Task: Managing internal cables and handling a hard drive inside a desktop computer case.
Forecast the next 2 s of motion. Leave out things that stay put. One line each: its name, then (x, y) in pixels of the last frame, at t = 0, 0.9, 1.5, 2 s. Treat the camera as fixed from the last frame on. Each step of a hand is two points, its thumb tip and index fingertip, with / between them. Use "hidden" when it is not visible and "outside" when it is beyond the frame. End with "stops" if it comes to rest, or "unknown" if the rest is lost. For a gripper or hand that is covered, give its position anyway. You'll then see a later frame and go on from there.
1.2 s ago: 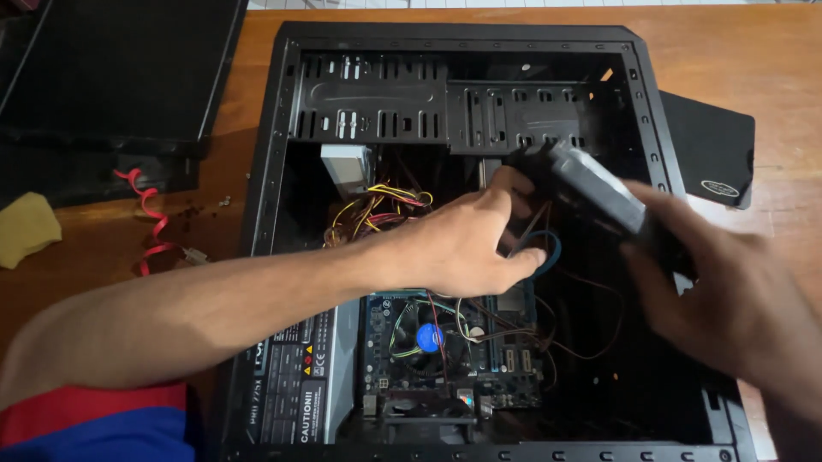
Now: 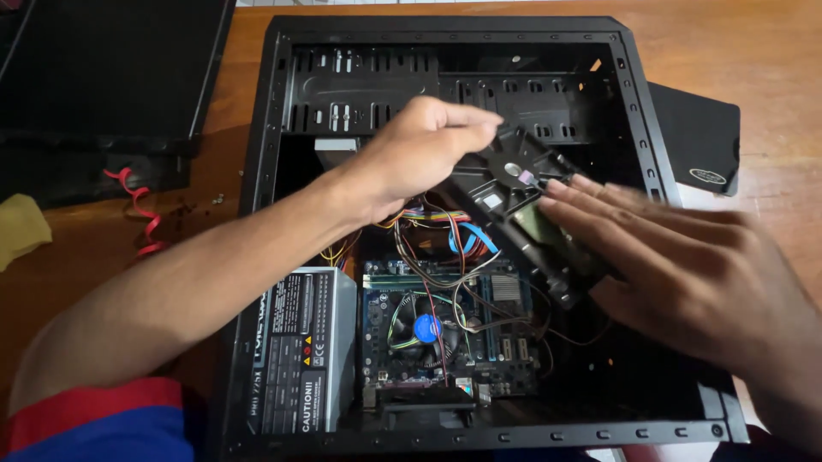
3.5-inch hard drive: (529, 216) (611, 193) (588, 218) (578, 217)
left hand: (492, 129)/(506, 128) (539, 142)/(550, 96) (503, 288)/(525, 229) (500, 291)/(504, 266)
right hand: (590, 270)/(551, 203) (629, 256)/(642, 195) (604, 240)/(604, 231) (591, 237)/(577, 191)

